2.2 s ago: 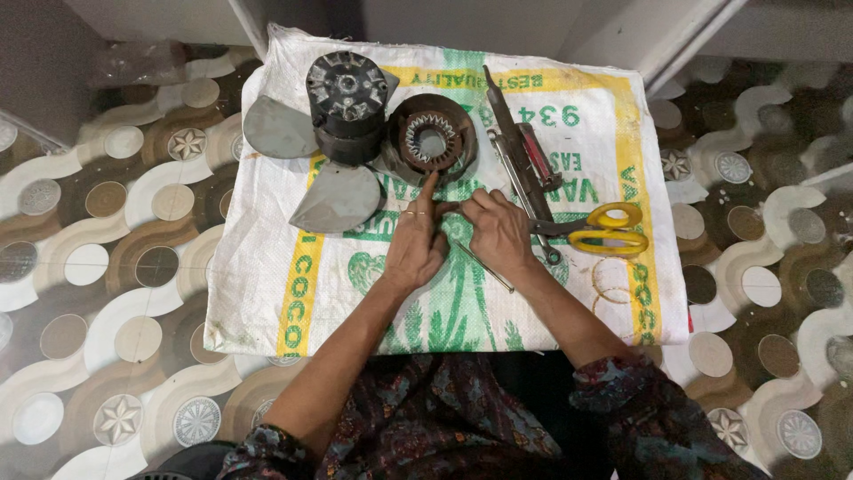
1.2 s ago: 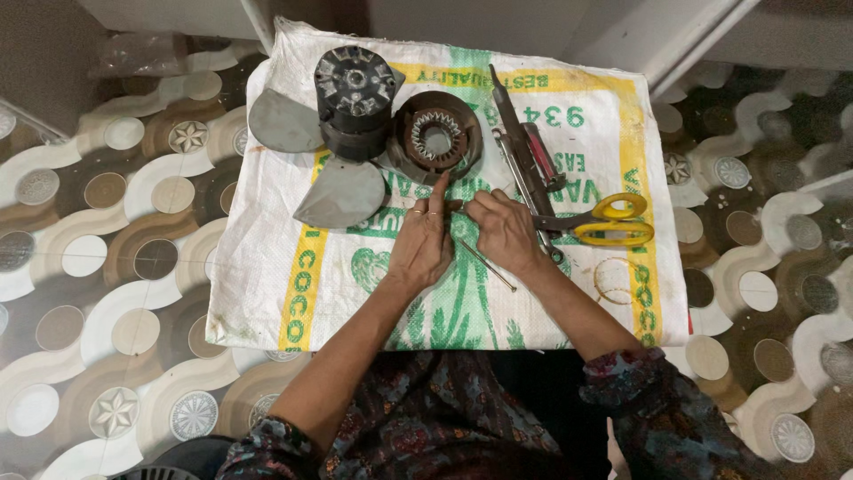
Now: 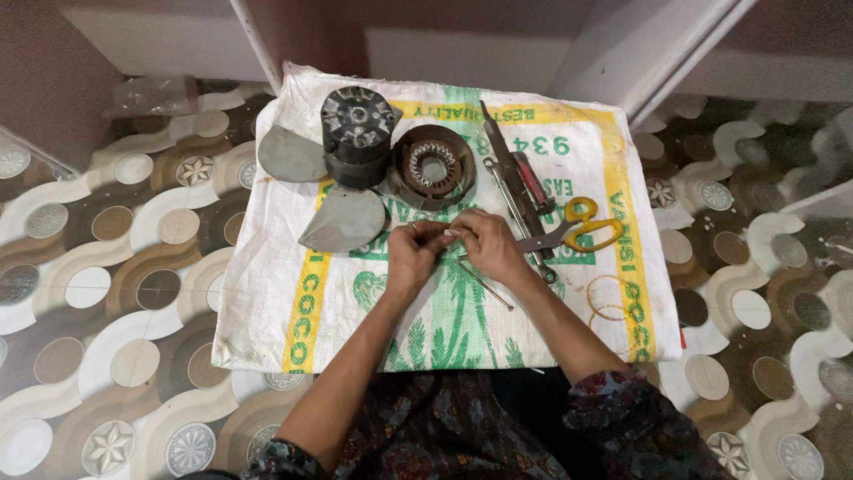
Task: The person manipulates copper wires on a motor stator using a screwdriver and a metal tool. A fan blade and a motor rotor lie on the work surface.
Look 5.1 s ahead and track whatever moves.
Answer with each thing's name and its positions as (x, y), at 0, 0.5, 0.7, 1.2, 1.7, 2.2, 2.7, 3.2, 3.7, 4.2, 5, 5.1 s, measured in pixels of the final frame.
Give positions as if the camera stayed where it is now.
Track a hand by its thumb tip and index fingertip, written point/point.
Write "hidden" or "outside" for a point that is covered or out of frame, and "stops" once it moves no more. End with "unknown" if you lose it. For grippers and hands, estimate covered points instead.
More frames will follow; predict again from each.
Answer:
right hand: (462, 231)/(457, 232) (459, 237)/(453, 227) (453, 248)/(450, 228) (465, 246)/(459, 232) (467, 248)/(459, 234) (456, 254)/(456, 242) (466, 241)/(460, 231) (467, 240)/(466, 235) (472, 231)/(474, 230) (462, 231)/(461, 229) (454, 243)/(457, 241) (454, 244)/(455, 243)

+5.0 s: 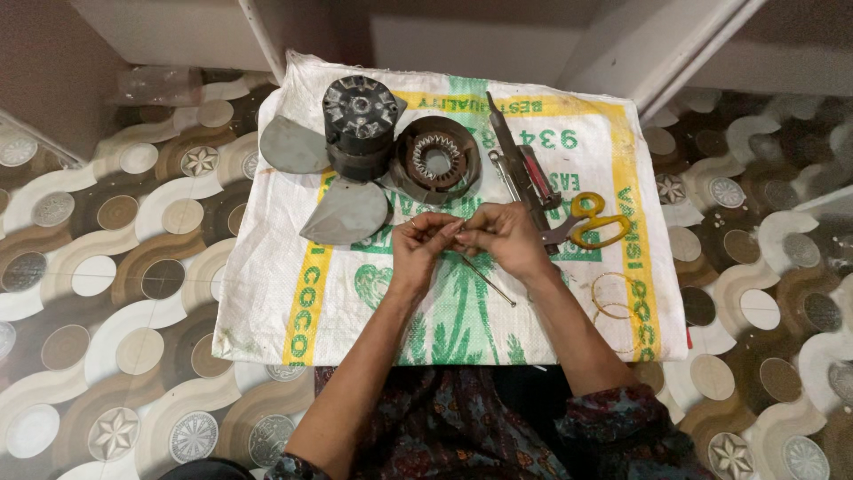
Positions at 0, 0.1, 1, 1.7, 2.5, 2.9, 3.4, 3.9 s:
round brown motor stator: (436, 157) (436, 157) (446, 160) (464, 179) (455, 173) stops
small white insulation paper piece: (461, 228) (459, 228) (455, 191) (475, 205) hidden hidden hidden hidden
left hand: (454, 225)/(458, 218) (455, 227)/(458, 224) (445, 135)/(439, 109) (493, 155)/(486, 137) (472, 152)/(472, 132) stops
right hand: (460, 236)/(463, 234) (460, 237)/(461, 236) (461, 195)/(463, 193) (486, 210)/(484, 209) (472, 196)/(469, 186) (471, 199)/(466, 190) (466, 196)/(462, 187) (480, 208)/(471, 206)

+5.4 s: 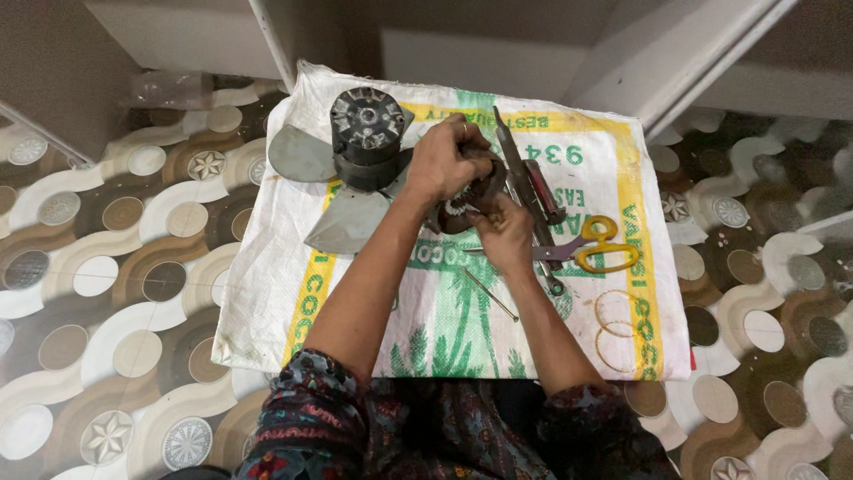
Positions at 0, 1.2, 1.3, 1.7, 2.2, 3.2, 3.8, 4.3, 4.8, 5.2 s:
right hand: (476, 217)/(476, 206) (477, 215)/(480, 211) (476, 216)/(481, 209) (471, 221)/(476, 218) (476, 215)/(475, 212) (483, 218)/(478, 210) (478, 214)/(478, 205) (487, 216)/(479, 202) (486, 213)/(479, 199) (479, 204)/(495, 199)

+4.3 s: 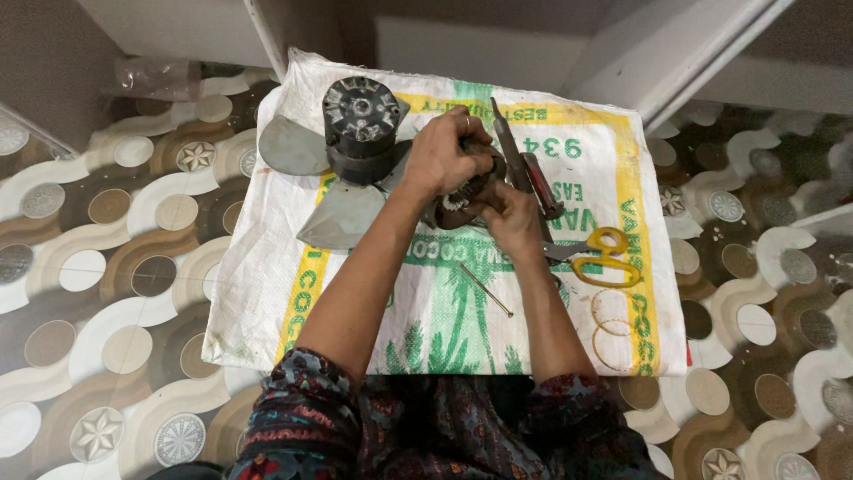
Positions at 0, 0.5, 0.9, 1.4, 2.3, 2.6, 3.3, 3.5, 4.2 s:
right hand: (484, 209)/(477, 195) (484, 206)/(477, 192) (476, 197)/(493, 192) (477, 201)/(490, 192) (487, 214)/(492, 209) (482, 219)/(485, 219) (484, 215)/(484, 218) (484, 215)/(483, 213) (468, 218)/(474, 205)

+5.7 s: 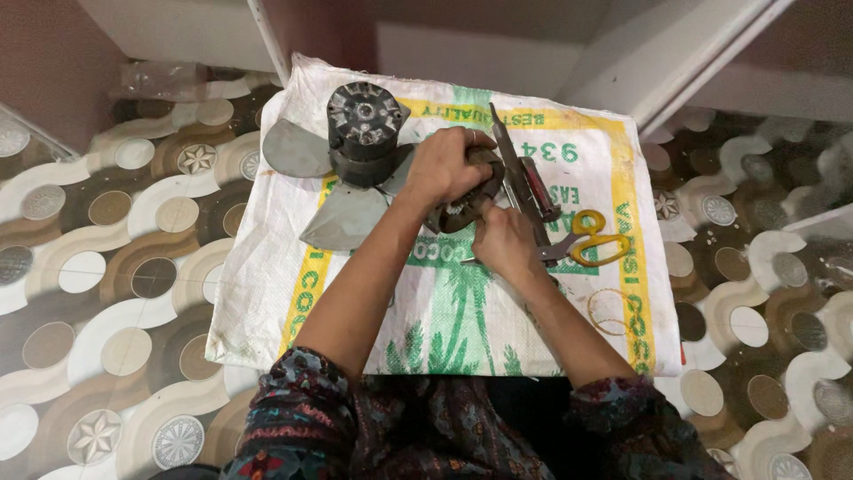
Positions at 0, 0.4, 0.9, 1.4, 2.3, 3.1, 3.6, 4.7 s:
round brown motor stator: (462, 188) (465, 180) (462, 190) (455, 188) (444, 183) (453, 181) (444, 183) (486, 135)
left hand: (486, 174)/(489, 146) (487, 168)/(452, 128) (492, 178)/(482, 151) (481, 165)/(459, 147) (435, 137)/(416, 150) (446, 204)/(452, 158) (454, 227)/(437, 202) (475, 162)/(452, 143)
right hand: (483, 222)/(483, 214) (531, 202)/(527, 196) (521, 192)/(514, 172) (517, 196)/(512, 192) (514, 199)/(509, 188) (505, 201)/(499, 189) (498, 215)/(503, 192) (502, 203)/(516, 189)

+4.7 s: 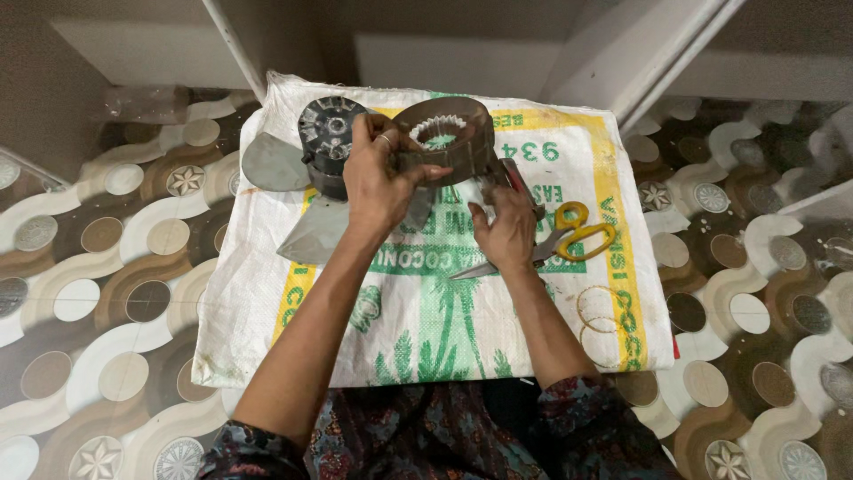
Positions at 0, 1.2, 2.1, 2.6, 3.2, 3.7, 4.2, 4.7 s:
round brown motor stator: (443, 139) (423, 172) (420, 180) stops
long white insulation paper strip: (477, 195) (485, 167) (503, 166) (500, 173) (507, 187) stops
left hand: (436, 166)/(412, 148) (431, 210)/(417, 186) (431, 223)/(406, 206) (425, 224)/(415, 204) (444, 244)/(440, 227) (446, 238)/(448, 238) stops
right hand: (473, 204)/(485, 188) (489, 213)/(493, 172) (477, 219)/(471, 210) (474, 239)/(479, 230) (464, 241)/(468, 238) (456, 239)/(453, 235) (461, 241)/(456, 237) (465, 244)/(460, 242)

